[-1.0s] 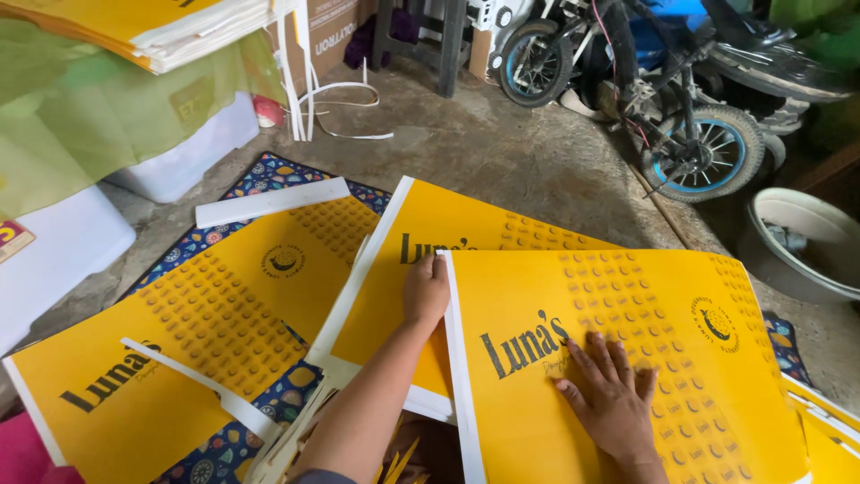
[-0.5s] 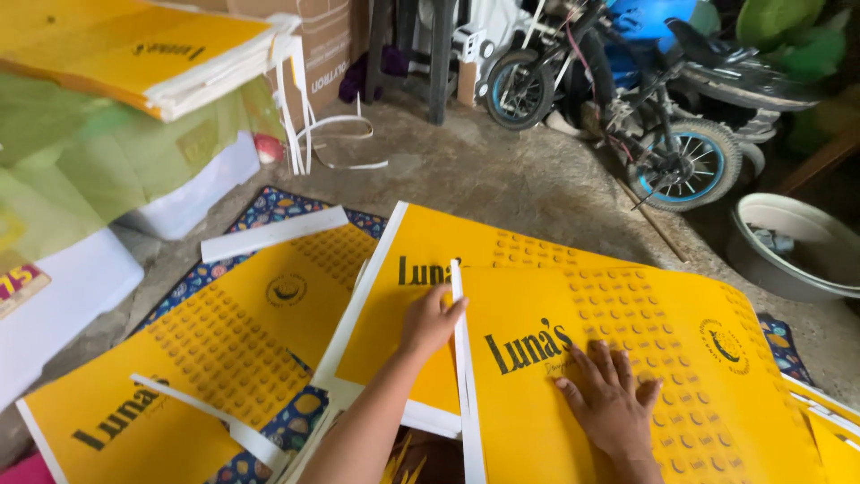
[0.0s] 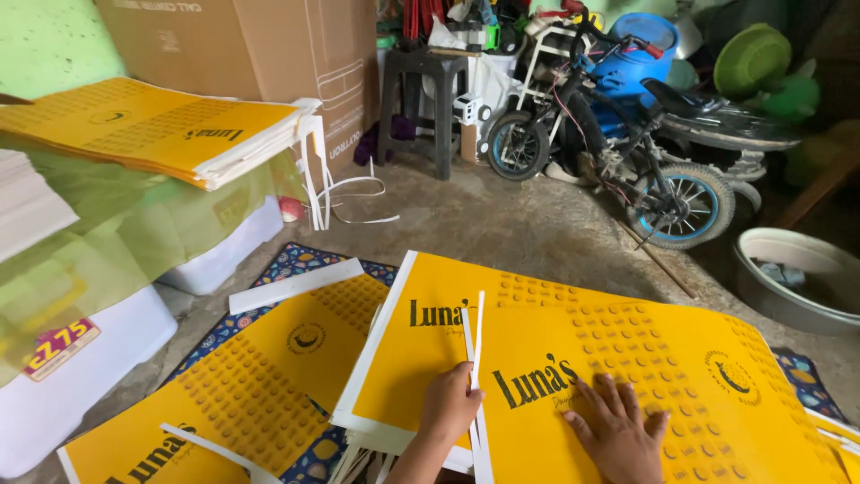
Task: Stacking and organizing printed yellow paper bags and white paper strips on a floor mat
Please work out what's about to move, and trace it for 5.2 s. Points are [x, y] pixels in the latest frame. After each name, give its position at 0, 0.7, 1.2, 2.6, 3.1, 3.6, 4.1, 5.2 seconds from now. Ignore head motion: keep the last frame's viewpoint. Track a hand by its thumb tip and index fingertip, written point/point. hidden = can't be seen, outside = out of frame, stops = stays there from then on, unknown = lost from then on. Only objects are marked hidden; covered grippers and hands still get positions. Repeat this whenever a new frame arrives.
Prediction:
yellow printed Luna's paper bag sheet: [648, 403] [656, 426] [656, 423] [660, 430] [658, 435] [615, 430] [583, 427] [566, 435]
long white paper edge strip: [477, 397] [479, 434] [452, 444] outside outside outside outside outside
left hand: [479, 391]/[472, 365] [486, 456]/[479, 423] [466, 475]/[449, 444] outside outside/[592, 471] outside/[507, 467] [485, 458]/[506, 431] [561, 466]/[566, 421]
right hand: [568, 416]/[579, 382] [568, 416]/[578, 382] [566, 419]/[578, 383] outside outside outside outside outside

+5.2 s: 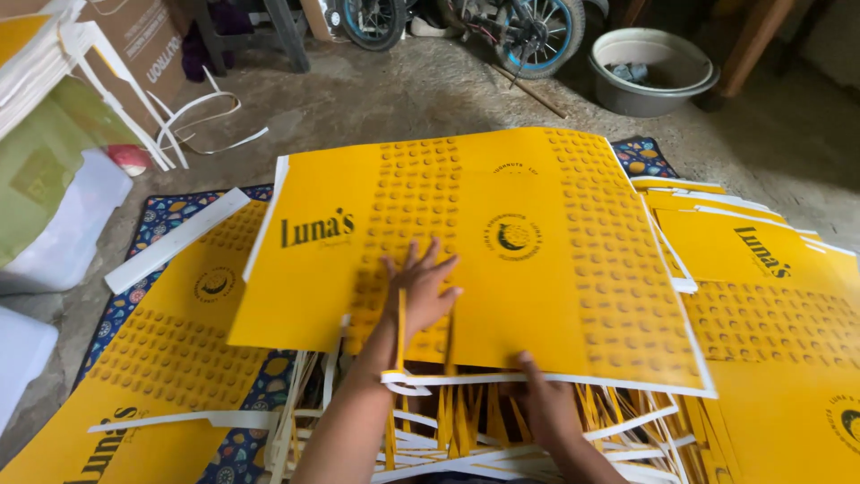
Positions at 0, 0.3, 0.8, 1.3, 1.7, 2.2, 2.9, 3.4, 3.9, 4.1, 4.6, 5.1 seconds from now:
yellow printed Luna's paper bag sheet: [460, 266] [438, 263] [434, 264] [410, 271] [396, 269] [392, 264] [392, 263] [393, 260] [394, 259] [394, 257] [397, 259] [382, 261]
long white paper edge strip: [537, 378] [543, 380] [557, 407] [600, 431] [546, 448] [556, 449] [549, 414] [552, 411] [581, 424] [559, 404] [580, 405] [582, 435]
left hand: [459, 291]/[457, 256] [496, 294]/[486, 259] [492, 292]/[481, 258] [441, 305]/[446, 272] [499, 288]/[477, 249] [498, 291]/[478, 251] [492, 293]/[473, 253] [491, 294]/[475, 253] [487, 296]/[473, 260] [487, 296]/[473, 259] [489, 297]/[475, 259] [491, 269]/[469, 239]
right hand: [523, 355]/[505, 375] [535, 361]/[522, 371] [552, 396]/[536, 411] [616, 423]/[608, 437] [534, 451]/[523, 467] [565, 454]/[551, 472] [551, 386]/[548, 403] [587, 367]/[572, 389] [591, 360]/[596, 377] [591, 336]/[590, 359] [607, 326]/[620, 345] [636, 314]/[665, 290]

